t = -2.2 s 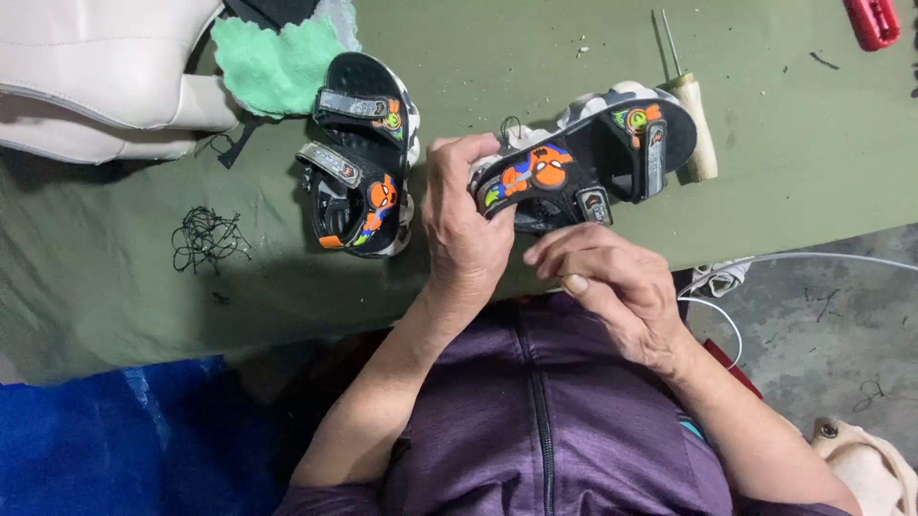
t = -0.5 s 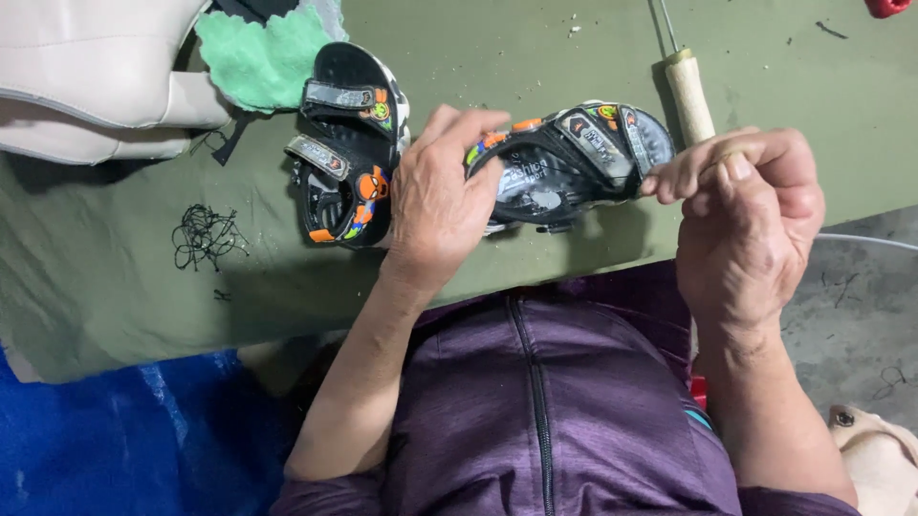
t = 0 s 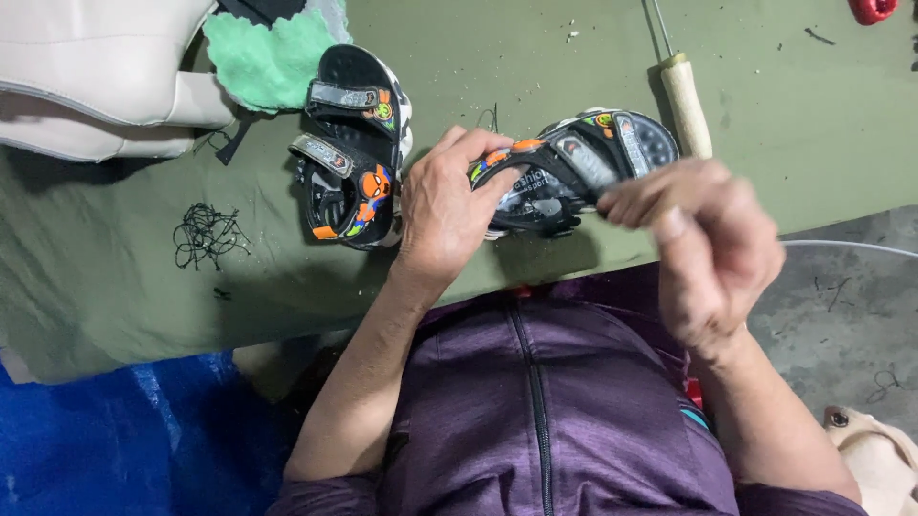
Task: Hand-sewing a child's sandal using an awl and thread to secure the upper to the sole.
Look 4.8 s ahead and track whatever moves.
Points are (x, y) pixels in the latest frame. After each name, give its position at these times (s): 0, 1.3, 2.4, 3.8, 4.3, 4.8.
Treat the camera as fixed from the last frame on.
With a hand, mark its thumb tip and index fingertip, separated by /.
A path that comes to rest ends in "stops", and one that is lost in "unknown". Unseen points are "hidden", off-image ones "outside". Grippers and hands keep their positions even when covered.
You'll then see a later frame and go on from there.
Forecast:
child's black Spider-Man sandal: (571, 172) (548, 176) (550, 191) (560, 150) (554, 132) (556, 135)
wooden-handled awl: (683, 95) (683, 95) (683, 95) (681, 91) (648, 182) (594, 174)
black sewing thread: (588, 205) (477, 136) hidden (624, 190) (610, 167) hidden
left hand: (512, 172)/(513, 149) (492, 154)/(468, 184) (506, 170)/(486, 186) (499, 140)/(480, 158) (491, 130)/(471, 150) (490, 136)/(472, 149)
right hand: (663, 208)/(648, 220) (597, 149)/(594, 169) (597, 140)/(595, 170) (676, 120)/(703, 106) (662, 193)/(662, 182) (595, 187)/(604, 160)

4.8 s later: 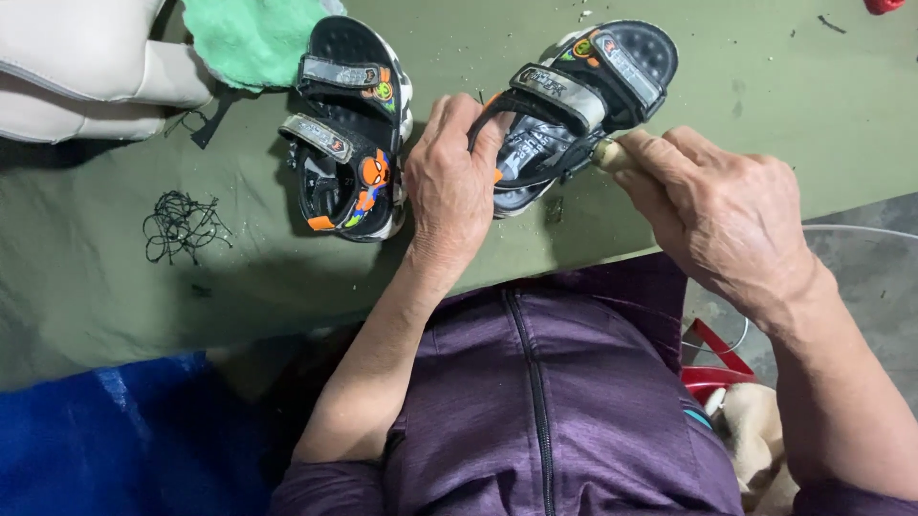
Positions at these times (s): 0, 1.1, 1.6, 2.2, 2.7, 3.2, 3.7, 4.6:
child's black Spider-Man sandal: (574, 115) (569, 118) (570, 119) (572, 117) (574, 118) (551, 99) (560, 88) (558, 88)
wooden-handled awl: (612, 156) (573, 172) (576, 175) (578, 173) (566, 162) (573, 177) (577, 181) (569, 175)
black sewing thread: hidden (614, 158) (617, 158) (618, 156) (470, 103) (456, 99) (458, 97) (476, 81)
left hand: (504, 115)/(482, 129) (503, 123)/(478, 127) (504, 124)/(479, 127) (507, 122)/(480, 129) (503, 176)/(497, 150) (493, 150)/(492, 138) (511, 160)/(497, 128) (491, 138)/(478, 101)
right hand: (614, 170)/(624, 142) (598, 205)/(572, 160) (587, 198)/(580, 160) (584, 198)/(579, 154) (587, 188)/(574, 156) (577, 189)/(571, 161) (579, 179)/(571, 152) (580, 176)/(562, 149)

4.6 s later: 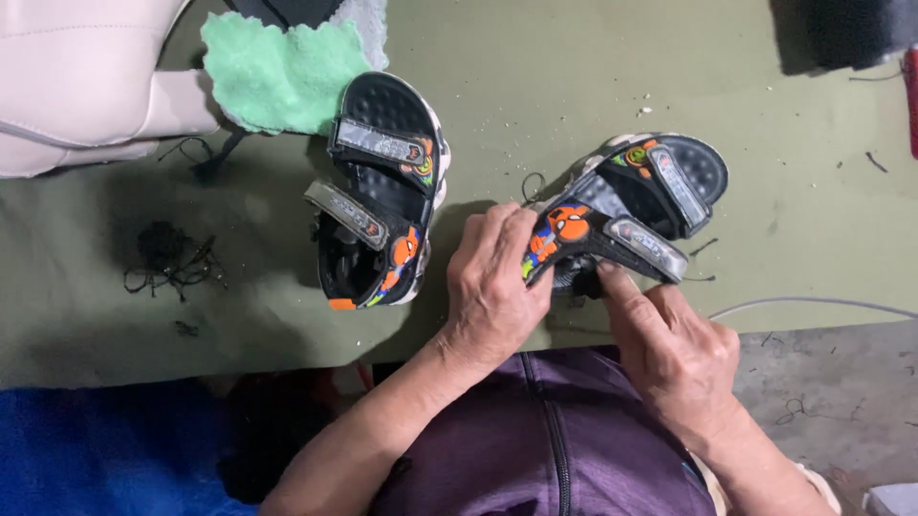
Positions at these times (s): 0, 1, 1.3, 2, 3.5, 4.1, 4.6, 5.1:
child's black Spider-Man sandal: (620, 215) (618, 202) (620, 206) (627, 209) (624, 203) (634, 234) (607, 295) (585, 349)
wooden-handled awl: (605, 280) (614, 276) (602, 276) (600, 276) (590, 262) (599, 282) (591, 374) (581, 407)
black sewing thread: (532, 186) (532, 177) (531, 183) (536, 183) (535, 174) (539, 214) (532, 258) (547, 314)
left hand: (537, 241)/(535, 214) (522, 233)/(533, 216) (523, 239)/(535, 226) (532, 235)/(543, 220) (533, 227)/(541, 201) (563, 266)/(537, 242) (530, 304)/(498, 319) (525, 351)/(506, 340)
right hand: (620, 289)/(609, 267) (618, 290)/(613, 264) (624, 295)/(598, 266) (614, 287)/(599, 269) (598, 267)/(597, 254) (601, 285)/(593, 268) (628, 379)/(618, 360) (719, 290)/(631, 244)

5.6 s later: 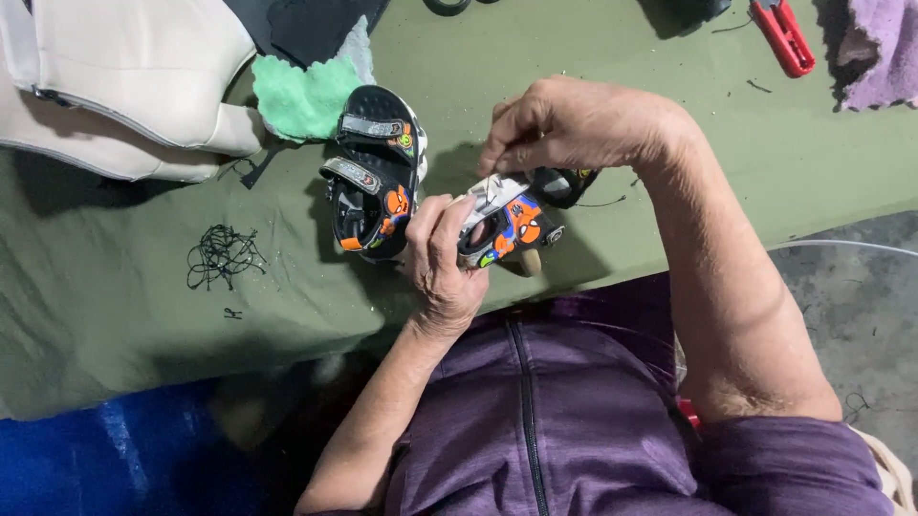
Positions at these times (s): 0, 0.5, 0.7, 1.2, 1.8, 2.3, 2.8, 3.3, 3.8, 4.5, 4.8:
child's black Spider-Man sandal: (519, 208) (515, 198) (514, 201) (512, 210) (517, 187) (511, 179) (509, 173) (515, 180) (520, 175) stops
wooden-handled awl: (529, 261) (527, 257) (530, 259) (533, 260) (527, 252) (516, 238) (503, 234) (502, 247) stops
black sewing thread: (488, 178) (510, 147) (511, 148) (499, 169) (591, 202) (587, 201) (584, 200) (467, 160) stops
left hand: (476, 222)/(464, 200) (466, 210)/(467, 191) (471, 210)/(472, 195) (473, 215)/(475, 199) (468, 213)/(468, 189) (466, 207)/(455, 185) (473, 214)/(450, 179) (462, 194)/(457, 178) (454, 191)/(455, 166) (461, 192)/(465, 179) (463, 191)/(473, 171)
right hand: (497, 173)/(481, 180) (523, 125)/(533, 128) (528, 130)/(542, 128) (505, 122)/(498, 72) (535, 265)/(546, 252) (505, 242)/(526, 234) (512, 226)/(512, 251) (493, 240)/(504, 277) (503, 236)/(504, 269) (501, 229)/(514, 275) (502, 229)/(516, 279)

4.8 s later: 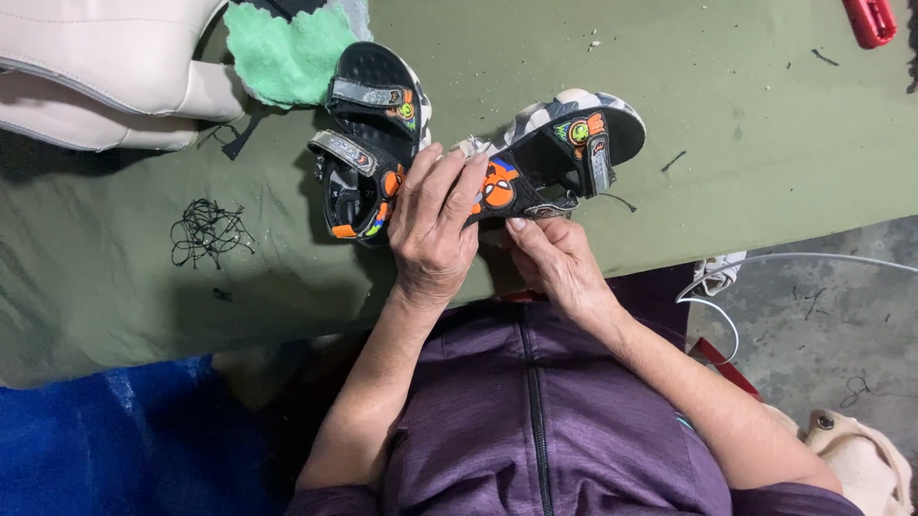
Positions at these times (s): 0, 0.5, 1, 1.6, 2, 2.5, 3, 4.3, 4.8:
child's black Spider-Man sandal: (539, 161) (539, 161) (556, 162) (566, 166) (568, 171) (574, 176) (575, 180) (592, 189) (595, 186)
wooden-handled awl: (512, 236) (514, 236) (521, 240) (538, 229) (539, 233) (549, 242) (549, 245) (556, 259) (565, 258)
black sewing thread: (480, 142) (615, 201) (625, 205) hidden hidden hidden (538, 149) hidden hidden
left hand: (471, 180)/(483, 158) (463, 177)/(472, 152) (479, 178)/(487, 152) (493, 176)/(502, 153) (493, 181)/(505, 157) (496, 184)/(511, 161) (503, 187)/(516, 166) (505, 193)/(526, 172) (503, 196)/(516, 173)
right hand: (513, 219)/(526, 275) (515, 219)/(526, 268) (525, 227)/(528, 270) (540, 227)/(533, 265) (537, 240)/(532, 272) (543, 246)/(543, 276) (545, 240)/(545, 272) (555, 261)/(552, 283) (564, 258)/(560, 273)

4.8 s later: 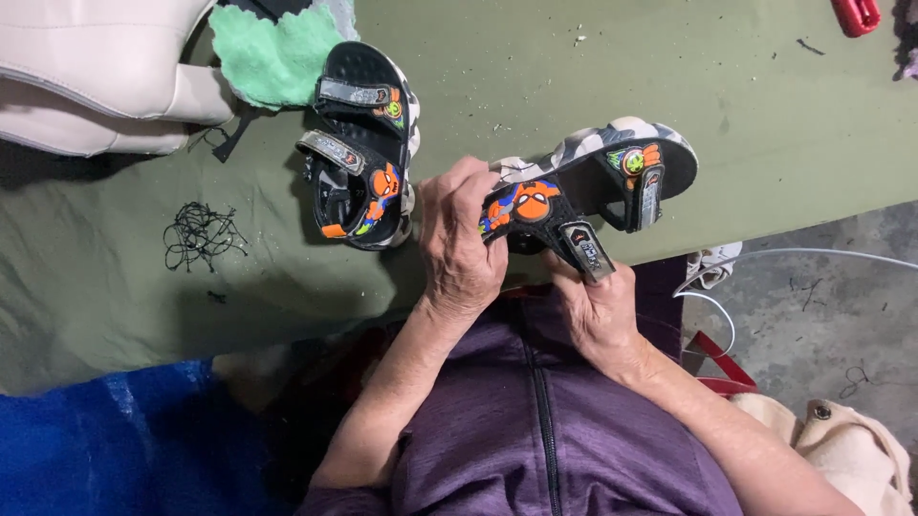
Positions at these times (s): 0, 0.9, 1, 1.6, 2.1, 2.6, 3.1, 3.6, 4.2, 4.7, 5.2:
child's black Spider-Man sandal: (578, 186) (566, 174) (563, 167) (556, 164) (555, 165) (559, 166) (564, 167) (545, 146) (543, 140) (537, 136) (538, 123)
wooden-handled awl: (554, 258) (548, 243) (543, 219) (541, 216) (556, 214) (555, 223) (558, 223) (578, 233) (699, 77) (672, 112) (672, 112)
black sewing thread: hidden (513, 146) (500, 136) (505, 130) (499, 136) (504, 137) (506, 137) (592, 202) (590, 195) (547, 181) (507, 169)
left hand: (487, 198)/(499, 175) (488, 177)/(491, 178) (486, 161)/(485, 161) (487, 157)/(473, 158) (484, 171)/(475, 161) (493, 169)/(481, 174) (501, 167)/(481, 166) (487, 148)/(472, 117) (474, 137)/(461, 155) (486, 127)/(463, 158) (479, 124)/(460, 154)
right hand: (552, 258)/(548, 273) (548, 247)/(540, 270) (540, 228)/(541, 271) (543, 210)/(525, 241) (547, 221)/(565, 239) (545, 232)/(548, 283) (551, 226)/(556, 265) (573, 248)/(598, 255) (696, 101)/(718, 76) (515, 191)/(507, 180) (504, 172)/(525, 155)

